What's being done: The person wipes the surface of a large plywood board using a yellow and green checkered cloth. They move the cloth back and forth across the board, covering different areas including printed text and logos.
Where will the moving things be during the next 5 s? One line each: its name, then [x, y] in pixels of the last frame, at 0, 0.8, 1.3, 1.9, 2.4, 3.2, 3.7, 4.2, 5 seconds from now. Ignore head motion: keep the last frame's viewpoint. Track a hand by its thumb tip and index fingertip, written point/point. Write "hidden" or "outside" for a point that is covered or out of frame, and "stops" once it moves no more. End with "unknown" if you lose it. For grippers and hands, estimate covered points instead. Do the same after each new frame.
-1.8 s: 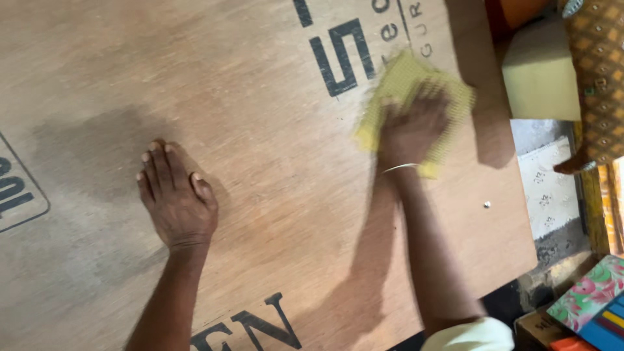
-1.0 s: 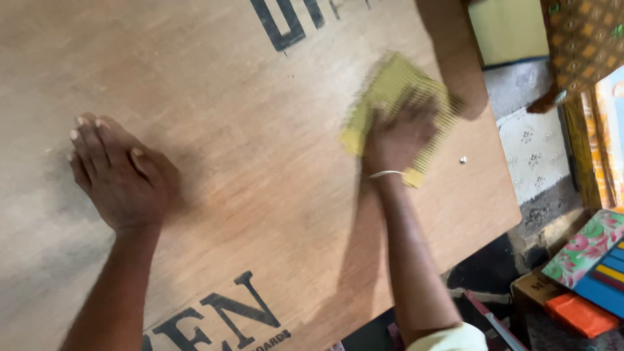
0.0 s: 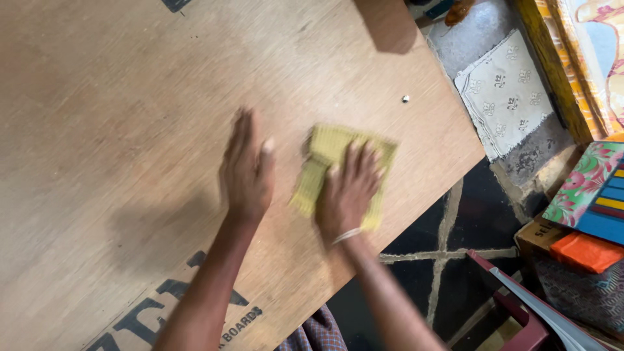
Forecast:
yellow and green checkered cloth: [344, 177] [348, 96] [407, 194] [191, 81] [412, 100] [315, 264] [151, 135] [353, 113] [331, 265]
left hand: [268, 144]/[251, 114] [370, 112]/[349, 77] [415, 211]/[419, 181] [197, 89]/[152, 68] [433, 116]/[427, 74] [327, 275]/[326, 240] [164, 146]/[119, 123] [367, 126]/[353, 85] [343, 286]/[343, 248]
right hand: [329, 174]/[354, 148] [337, 108]/[353, 72] [364, 179]/[389, 150] [182, 113]/[157, 72] [386, 96]/[417, 72] [303, 260]/[329, 234] [153, 167]/[121, 119] [330, 113]/[358, 81] [316, 257]/[341, 238]

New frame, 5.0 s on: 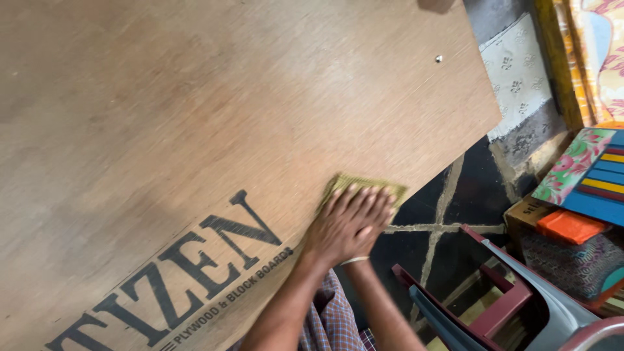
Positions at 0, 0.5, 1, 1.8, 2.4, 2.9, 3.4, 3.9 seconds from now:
yellow and green checkered cloth: [360, 211] [229, 306] [265, 257] [232, 300] [156, 275] [285, 248] outside outside
left hand: [372, 228]/[373, 194] [236, 323]/[218, 296] [262, 265]/[238, 242] [227, 310]/[210, 289] [164, 277]/[128, 266] [284, 257]/[273, 225] outside outside
right hand: [344, 205]/[369, 187] [217, 316]/[222, 282] [274, 263]/[264, 234] [241, 305]/[233, 275] [162, 282]/[148, 252] [280, 250]/[292, 225] outside outside/[94, 343]

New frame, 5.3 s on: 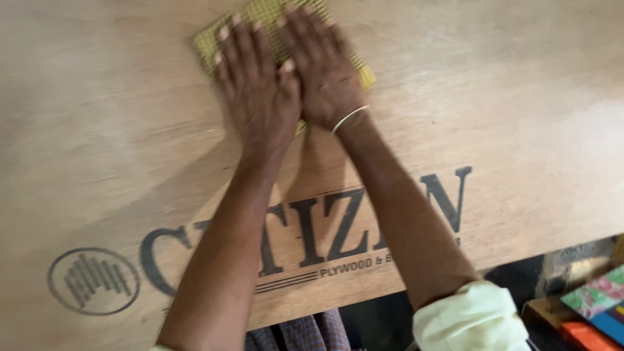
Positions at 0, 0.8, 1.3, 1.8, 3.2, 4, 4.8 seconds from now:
yellow and green checkered cloth: [285, 54] [446, 149] [280, 53] [4, 58] [395, 228] outside [87, 254]
left hand: [284, 64]/[251, 28] [453, 158]/[456, 117] [280, 57]/[273, 9] unknown
right hand: [285, 72]/[284, 24] [425, 153]/[470, 133] [281, 62]/[308, 23] outside/[1, 52] [378, 229]/[416, 218] outside [92, 261]/[90, 222]

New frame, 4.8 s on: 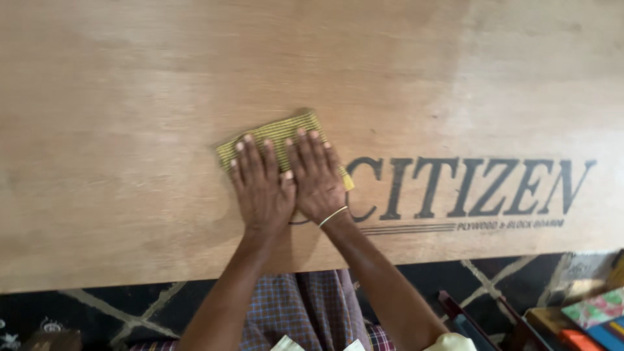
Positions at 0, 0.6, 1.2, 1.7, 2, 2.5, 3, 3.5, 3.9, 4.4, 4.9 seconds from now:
yellow and green checkered cloth: [285, 166] [473, 204] [462, 230] [313, 230] [229, 248] [348, 234] [166, 248] [63, 255] [71, 250] [254, 181] [342, 168]
left hand: [287, 168]/[264, 140] [479, 214]/[484, 182] [466, 238]/[475, 210] [311, 239]/[297, 210] [229, 256]/[206, 229] [351, 244]/[346, 211] [164, 254]/[139, 229] [59, 261]/[28, 239] [74, 255]/[38, 235] [256, 191]/[242, 154] [343, 178]/[347, 138]
right hand: [287, 173]/[292, 139] [470, 211]/[493, 195] [452, 232]/[482, 220] [311, 241]/[321, 210] [233, 258]/[232, 225] [342, 239]/[364, 217] [175, 255]/[171, 221] [65, 262]/[55, 226] [78, 258]/[63, 225] [256, 189]/[271, 157] [333, 172]/[364, 150]

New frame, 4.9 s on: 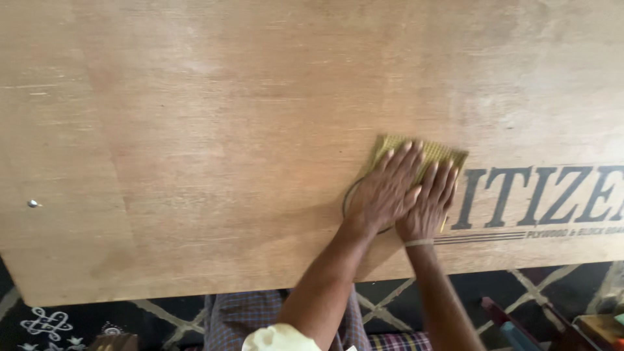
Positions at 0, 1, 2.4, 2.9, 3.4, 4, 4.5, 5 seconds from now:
yellow and green checkered cloth: [414, 181] [87, 221] [476, 40] [410, 53] [225, 95] [457, 114] [454, 188] [331, 159]
left hand: [418, 191]/[419, 153] [80, 227]/[43, 217] unknown
right hand: [404, 185]/[435, 163] [84, 236]/[61, 203] [485, 34]/[515, 2] [413, 53]/[447, 28] [225, 98]/[231, 54] [463, 119]/[489, 93] [451, 189]/[486, 180] [332, 164]/[364, 138]

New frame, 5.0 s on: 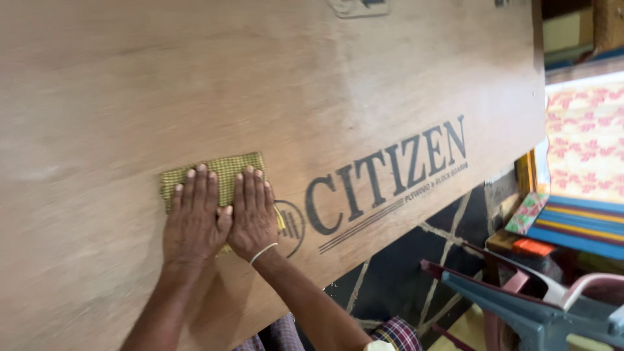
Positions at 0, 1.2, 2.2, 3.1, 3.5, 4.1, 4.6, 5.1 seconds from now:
yellow and green checkered cloth: [220, 203] outside [132, 332] outside outside [1, 313] outside outside
left hand: [225, 207]/[209, 173] outside [138, 342]/[103, 321] outside outside [2, 318]/outside outside outside
right hand: [223, 207]/[243, 173] outside [136, 343]/[141, 302] outside outside/[31, 331] [10, 315]/outside outside outside

